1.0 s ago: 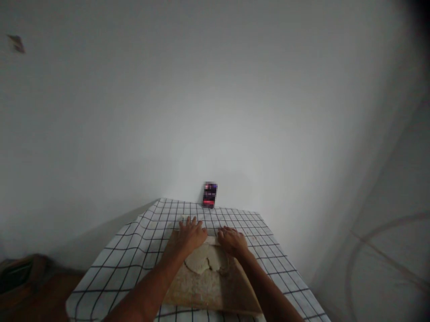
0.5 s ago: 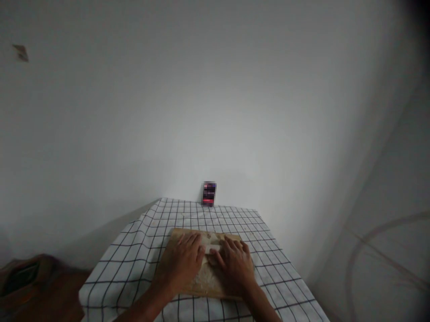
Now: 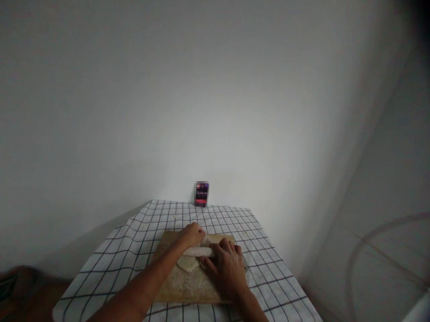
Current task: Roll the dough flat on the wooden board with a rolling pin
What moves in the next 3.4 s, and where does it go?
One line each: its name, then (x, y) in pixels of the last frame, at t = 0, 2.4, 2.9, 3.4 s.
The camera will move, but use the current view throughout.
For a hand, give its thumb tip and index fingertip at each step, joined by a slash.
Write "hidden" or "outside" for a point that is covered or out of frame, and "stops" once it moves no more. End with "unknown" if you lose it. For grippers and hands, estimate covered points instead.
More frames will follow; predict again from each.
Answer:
wooden rolling pin: (201, 252) (205, 250) (199, 240) (200, 249)
right hand: (205, 256)/(208, 250) (216, 238)/(215, 238) (211, 224)/(211, 230) (215, 239)/(214, 242)

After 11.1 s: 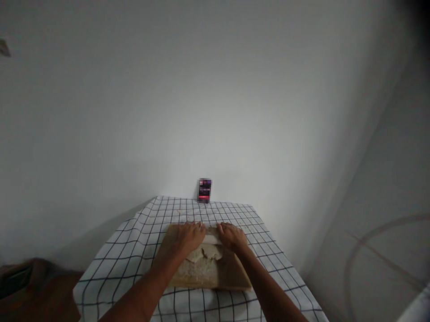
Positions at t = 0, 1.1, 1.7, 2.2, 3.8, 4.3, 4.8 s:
left hand: (200, 230)/(201, 229) (204, 236)/(202, 233) (205, 230)/(205, 232) (205, 231)/(205, 234) (208, 232)/(208, 232) (215, 260)/(221, 253) (211, 256)/(213, 263)
right hand: (219, 225)/(217, 232) (221, 238)/(217, 242) (221, 229)/(219, 234) (220, 230)/(218, 235) (223, 229)/(223, 236) (222, 227)/(220, 232) (221, 228)/(220, 232)

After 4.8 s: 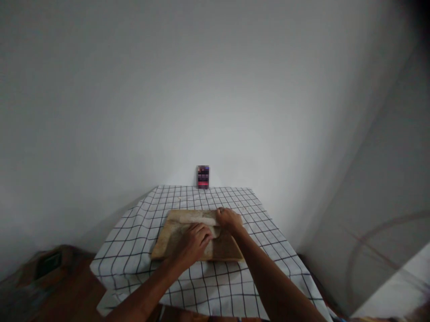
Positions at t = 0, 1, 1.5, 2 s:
flattened dough: (209, 232) (200, 234) stops
left hand: (209, 235)/(210, 241) (153, 198)/(150, 206) (147, 203)/(148, 207) (162, 200)/(169, 200)

